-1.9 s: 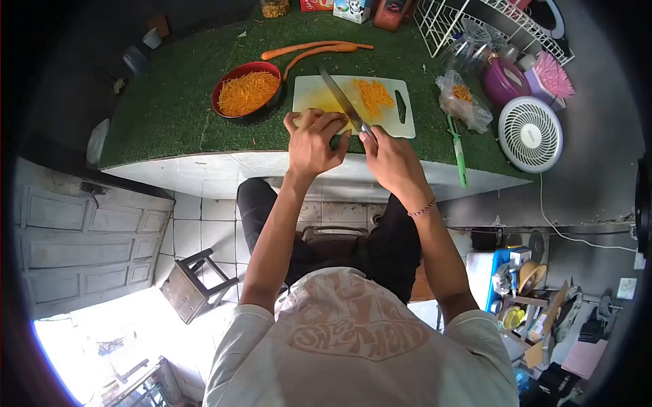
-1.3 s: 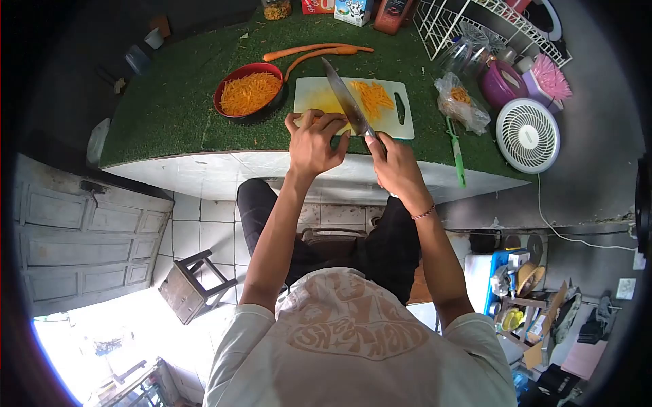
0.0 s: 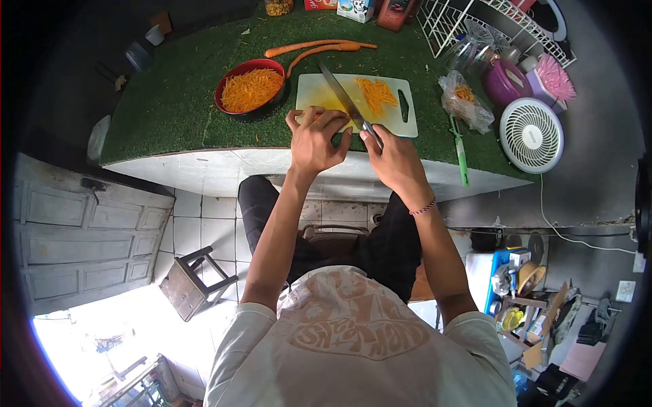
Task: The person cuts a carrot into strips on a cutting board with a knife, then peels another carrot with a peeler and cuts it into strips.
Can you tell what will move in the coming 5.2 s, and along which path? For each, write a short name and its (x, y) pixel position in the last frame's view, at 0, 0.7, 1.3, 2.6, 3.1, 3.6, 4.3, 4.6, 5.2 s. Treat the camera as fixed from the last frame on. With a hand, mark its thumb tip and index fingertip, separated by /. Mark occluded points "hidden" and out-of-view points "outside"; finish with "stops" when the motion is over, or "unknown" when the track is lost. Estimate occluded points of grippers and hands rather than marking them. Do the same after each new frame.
kitchen knife: (350, 108) (359, 101) (369, 97) (362, 112) (357, 111) (351, 111) (357, 112) (358, 107) (353, 110)
short carrot piece: (343, 117) (340, 120) (319, 115) (346, 119) (345, 120) (345, 120) (341, 111) stops
left hand: (346, 132)/(346, 122) (345, 132)/(344, 124) (318, 120)/(314, 108) (343, 122)/(346, 117) (346, 130)/(347, 124) (345, 130)/(346, 123) (345, 129)/(344, 114) stops
right hand: (365, 134)/(373, 138) (371, 119)/(372, 135) (377, 116)/(382, 126) (376, 130)/(380, 146) (370, 132)/(374, 140) (362, 135)/(371, 137) (372, 138)/(379, 141) (369, 130)/(373, 138) (365, 134)/(373, 139)

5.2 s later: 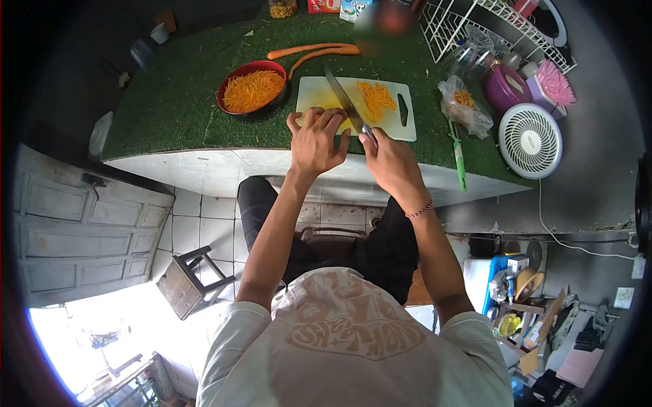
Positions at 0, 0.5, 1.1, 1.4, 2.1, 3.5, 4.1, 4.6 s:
kitchen knife: (352, 113) (353, 111) (349, 102) (350, 109) (355, 108) (359, 111) (366, 112) (366, 113)
short carrot piece: (339, 113) (339, 112) (340, 113) (340, 113) (338, 113) (339, 116) (313, 118) (314, 118)
left hand: (344, 132)/(343, 118) (345, 132)/(342, 117) (344, 132)/(343, 118) (343, 131)/(342, 119) (344, 131)/(343, 118) (341, 131)/(341, 117) (313, 124)/(306, 116) (308, 123)/(303, 120)

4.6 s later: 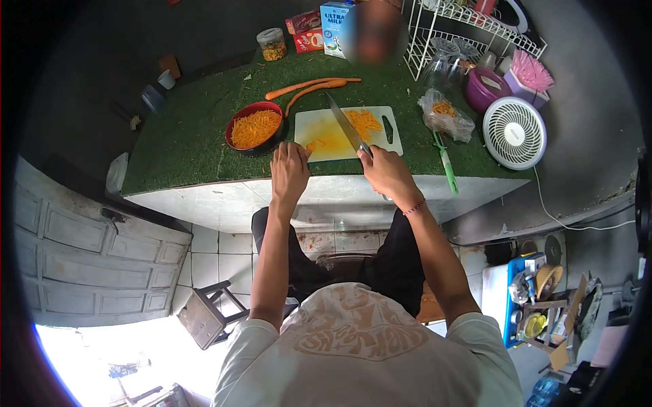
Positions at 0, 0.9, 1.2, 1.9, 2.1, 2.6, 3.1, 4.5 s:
kitchen knife: (354, 137) (350, 146) (349, 146) (344, 146) (341, 145) (344, 141) stops
short carrot piece: (310, 148) (329, 146) stops
left hand: (305, 152)/(300, 151) (332, 155)/(331, 148) stops
right hand: (362, 152)/(369, 160) (363, 160)/(371, 173) (363, 165)/(372, 174) (358, 167)/(367, 172) (355, 166)/(365, 169) (359, 158)/(366, 167) (352, 157)/(362, 162) (353, 156)/(361, 165)

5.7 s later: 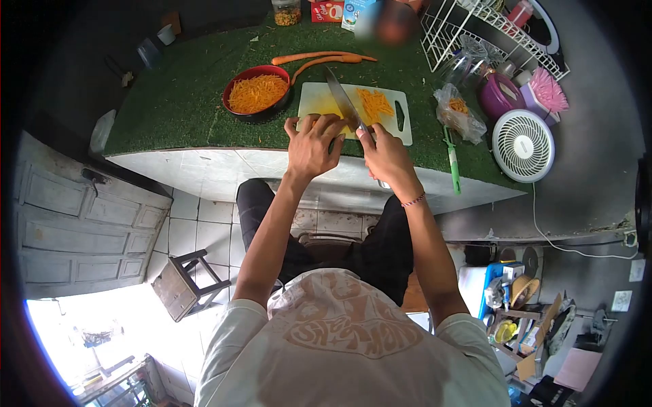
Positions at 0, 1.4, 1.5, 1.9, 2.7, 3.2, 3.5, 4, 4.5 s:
short carrot piece: (341, 122) (327, 122) (326, 119) (335, 116) (327, 124) stops
left hand: (339, 135)/(342, 126) (324, 123)/(320, 116) (327, 120)/(323, 111) (340, 117)/(334, 116) (327, 128)/(326, 123) (331, 127)/(330, 122) stops

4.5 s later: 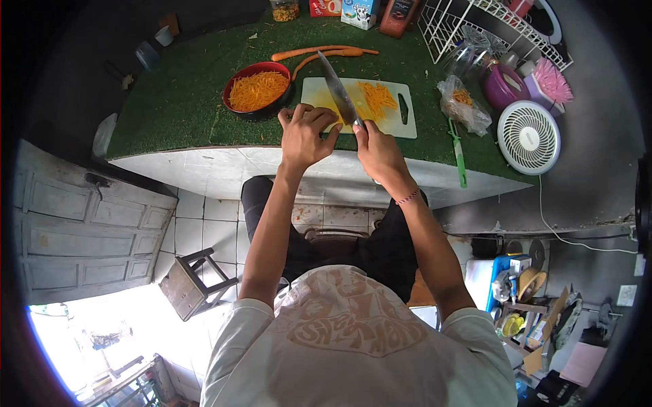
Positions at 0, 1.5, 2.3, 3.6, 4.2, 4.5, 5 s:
kitchen knife: (345, 106) (336, 109) (332, 107) (352, 108) (344, 104) (341, 99) (348, 95)
right hand: (356, 127)/(362, 131) (345, 131)/(356, 133) (339, 127)/(351, 127) (362, 121)/(366, 135) (353, 119)/(360, 130) (348, 115)/(356, 123) (357, 109)/(361, 127)

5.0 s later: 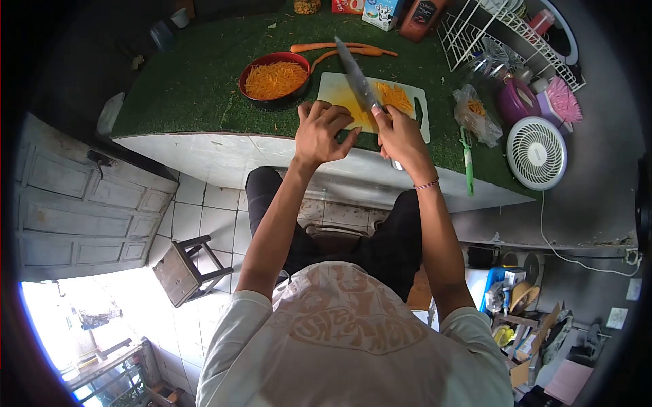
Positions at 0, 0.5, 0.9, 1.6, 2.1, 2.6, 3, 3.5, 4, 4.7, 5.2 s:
kitchen knife: (367, 94) (381, 103) (369, 110) (369, 111) (365, 107) (365, 110) (360, 107) (370, 107) (360, 108) (362, 106) (359, 102)
short carrot piece: (346, 117) (330, 114) (331, 115) (349, 114) (356, 117) stops
left hand: (354, 130)/(351, 121) (327, 122)/(325, 107) (327, 122)/(324, 111) (347, 117)/(348, 111) (355, 131)/(357, 122) stops
right hand: (376, 109)/(377, 127) (389, 117)/(391, 132) (379, 123)/(380, 136) (378, 125)/(381, 136) (374, 122)/(375, 133) (374, 126)/(379, 137) (366, 131)/(376, 135) (379, 122)/(380, 138) (365, 131)/(374, 132) (370, 126)/(378, 135) (365, 116)/(373, 124)

